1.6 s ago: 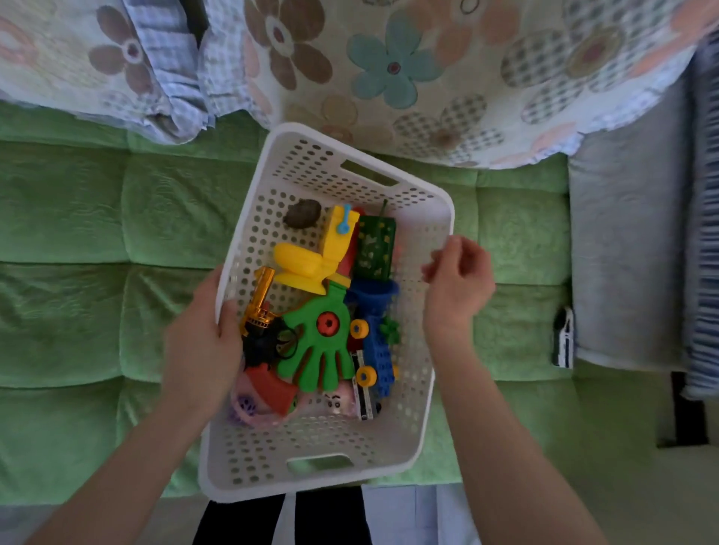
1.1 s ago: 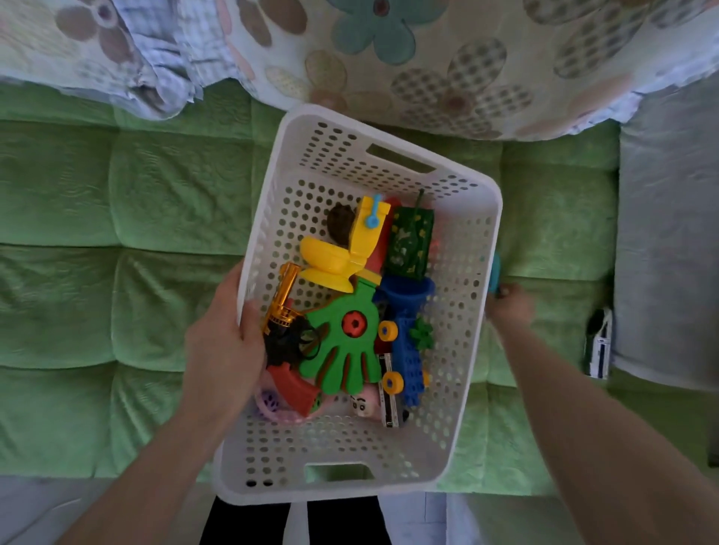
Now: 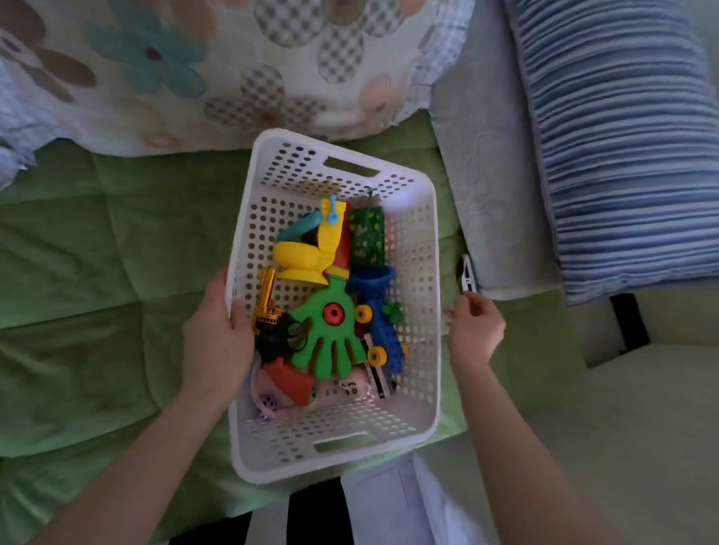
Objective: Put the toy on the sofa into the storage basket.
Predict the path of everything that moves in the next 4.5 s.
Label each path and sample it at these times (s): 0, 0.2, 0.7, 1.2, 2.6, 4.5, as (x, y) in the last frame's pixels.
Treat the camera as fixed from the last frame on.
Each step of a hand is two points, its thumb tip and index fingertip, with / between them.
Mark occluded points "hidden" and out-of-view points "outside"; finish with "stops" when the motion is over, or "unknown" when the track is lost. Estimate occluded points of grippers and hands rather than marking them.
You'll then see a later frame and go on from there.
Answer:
white perforated storage basket: (335, 306) (340, 301) (338, 294) (343, 297) (278, 337) hidden
white and black toy train: (467, 275) (472, 283) (459, 280) (410, 266) hidden hidden
left hand: (235, 292)/(236, 264) (248, 287)/(242, 260) (253, 287)/(245, 260) (262, 285)/(255, 257) (154, 339)/(151, 281) unknown
right hand: (467, 300)/(463, 293) (474, 302)/(482, 297) (463, 297)/(464, 299) (418, 292)/(415, 282) (399, 356)/(392, 343) unknown

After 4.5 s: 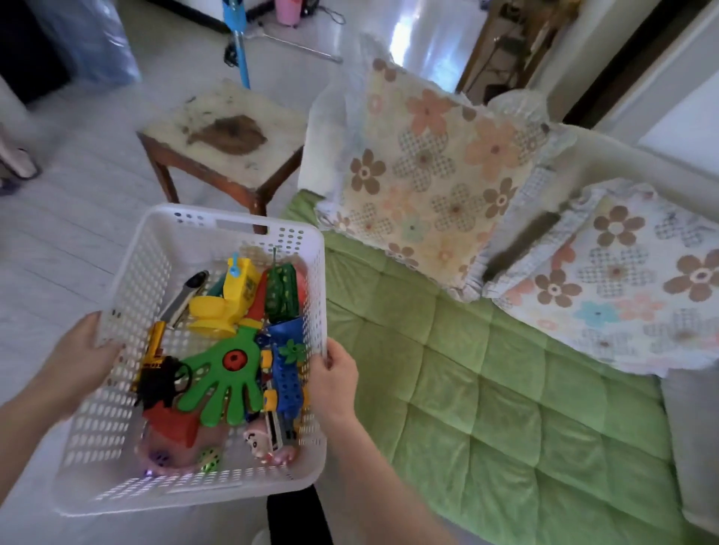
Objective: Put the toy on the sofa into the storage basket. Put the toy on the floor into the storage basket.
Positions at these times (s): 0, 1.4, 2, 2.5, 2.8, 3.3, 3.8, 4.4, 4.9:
white perforated storage basket: (208, 360) outside outside outside outside outside outside outside outside
left hand: (122, 336)/(119, 315) outside outside outside outside outside outside outside/(7, 391) outside
right hand: (317, 359)/(308, 364) outside outside outside unknown

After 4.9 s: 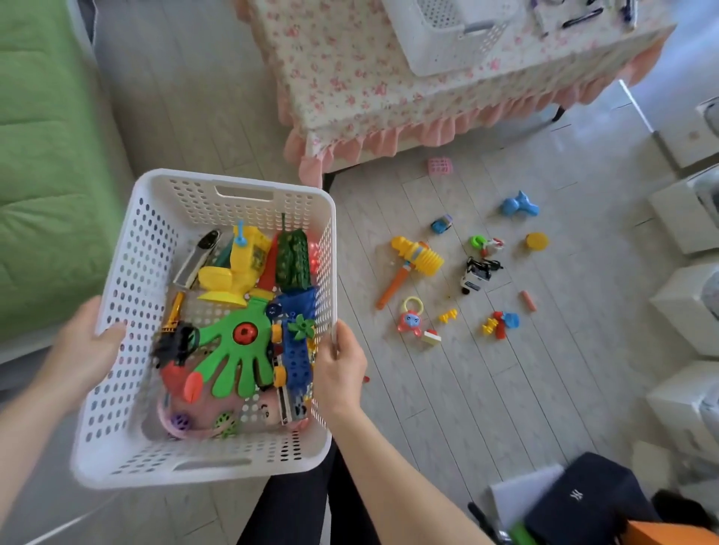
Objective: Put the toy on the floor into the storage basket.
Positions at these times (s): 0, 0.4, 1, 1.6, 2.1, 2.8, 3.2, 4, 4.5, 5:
white perforated storage basket: (219, 328) (258, 313) (321, 289) (327, 282) (328, 286) (326, 292) (326, 290) (329, 291) (335, 292) (352, 284)
small red toy piece: (366, 380) (366, 380) (366, 380) (366, 380) (362, 330) (320, 324) hidden hidden hidden hidden
yellow and orange toy hammer: (410, 262) (410, 262) (410, 262) (410, 262) (410, 262) (420, 259) (419, 257) (347, 251) (355, 253) (355, 253)
left hand: (124, 319)/(124, 300) (178, 288)/(181, 267) (286, 269)/(288, 260) (293, 271)/(295, 261) (294, 274)/(293, 263) (294, 272)/(296, 267) (294, 272)/(295, 265) (295, 270)/(296, 260) (305, 266)/(307, 256) (322, 271)/(324, 262)
right hand: (331, 338)/(326, 351) (350, 337)/(345, 347) (363, 306)/(363, 308) (371, 366)/(374, 369) (358, 331)/(357, 330) (385, 290)/(389, 294) (388, 283)/(391, 285) (321, 294)/(322, 295) (373, 299)/(370, 299) (418, 298)/(414, 298)

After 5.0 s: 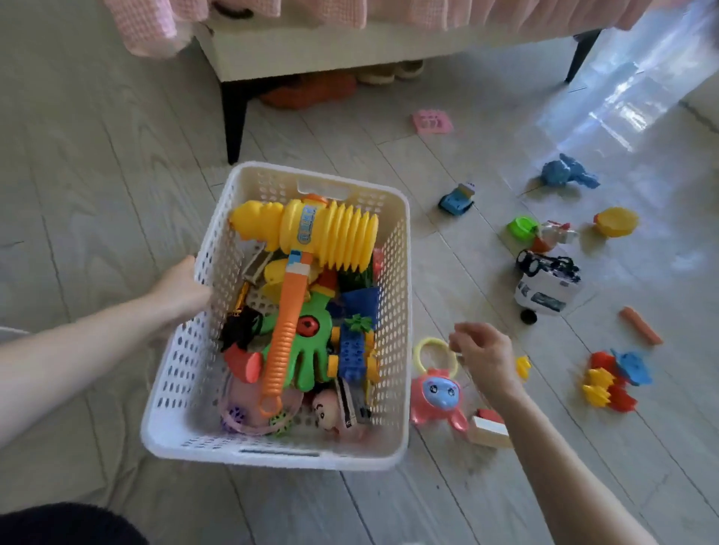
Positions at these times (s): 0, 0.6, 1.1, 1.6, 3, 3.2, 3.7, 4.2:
white perforated storage basket: (292, 320) (299, 347) (307, 340) (304, 342) (312, 338) (325, 352) (405, 343) (404, 346)
pink rattle with yellow ring: (438, 392) (439, 390) (435, 352) (364, 355) stops
yellow toy gear axle: (522, 366) (522, 366) (522, 366) (522, 366) (522, 366) (522, 366) (522, 366) (506, 324)
left hand: (207, 291)/(214, 273) (205, 318)/(210, 292) (206, 327)/(211, 301) (205, 330)/(210, 311) (204, 328)/(200, 300) (220, 333)/(214, 303) (314, 323)/(314, 301) (312, 323)/(303, 292)
right hand: (458, 333)/(450, 333) (420, 355)/(431, 367) (421, 298)/(426, 311) (489, 364)/(488, 370) (417, 354)/(425, 331) (432, 353)/(417, 343) (547, 333)/(546, 342) (507, 325)/(505, 314)

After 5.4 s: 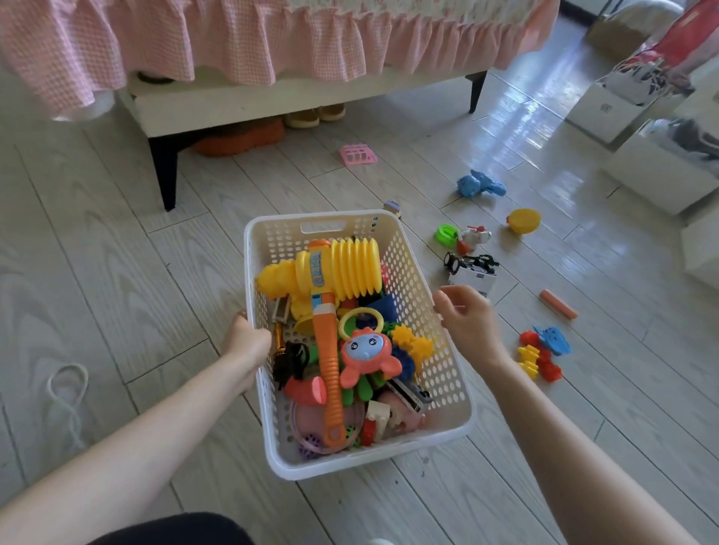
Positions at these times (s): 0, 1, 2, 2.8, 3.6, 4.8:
white perforated storage basket: (348, 343) (330, 294) (327, 285) (331, 281) (370, 285) (384, 274)
small blue toy car: (392, 208) (392, 208) (388, 202) (314, 293) stops
white and black toy truck: (471, 276) (471, 276) (471, 276) (471, 276) (471, 276) (425, 297)
left hand: (259, 337)/(249, 317) (250, 280)/(226, 283) (246, 283)/(242, 274) (253, 278)/(223, 278) (302, 289)/(283, 281) (322, 283)/(291, 271)
right hand: (435, 291)/(434, 290) (410, 245)/(404, 248) (392, 196)/(391, 209) (365, 248)/(357, 248) (502, 244)/(495, 248) (442, 272)/(424, 295)

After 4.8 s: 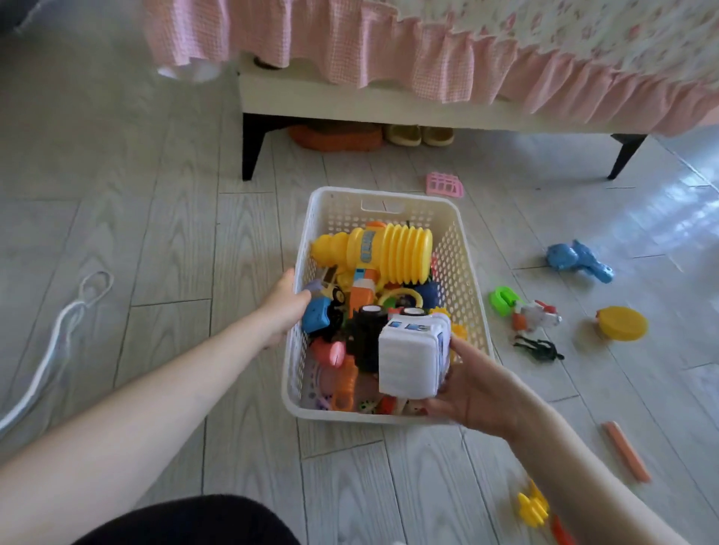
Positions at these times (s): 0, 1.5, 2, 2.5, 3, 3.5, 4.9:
white perforated storage basket: (384, 309) (382, 313) (382, 310) (382, 310) (381, 311) (368, 317) (374, 322)
yellow and orange toy hammer: (367, 267) (360, 254) stops
small blue toy car: (318, 308) (318, 308) (318, 308) (316, 294) stops
white and black toy truck: (402, 351) (361, 384) stops
green curved plastic toy: (504, 300) (504, 300) (504, 300) (504, 300) (504, 300) hidden (488, 258)
left hand: (310, 291)/(292, 268) (301, 290)/(294, 269) (299, 291)/(297, 274) (300, 290)/(295, 273) (298, 289)/(292, 272) (311, 286)/(297, 281) (298, 266)/(288, 259)
right hand: (436, 331)/(404, 348) (336, 287)/(368, 274) (349, 284)/(366, 277) (325, 314)/(316, 306) (332, 304)/(320, 304) (499, 297)/(491, 286) (491, 276)/(488, 277)

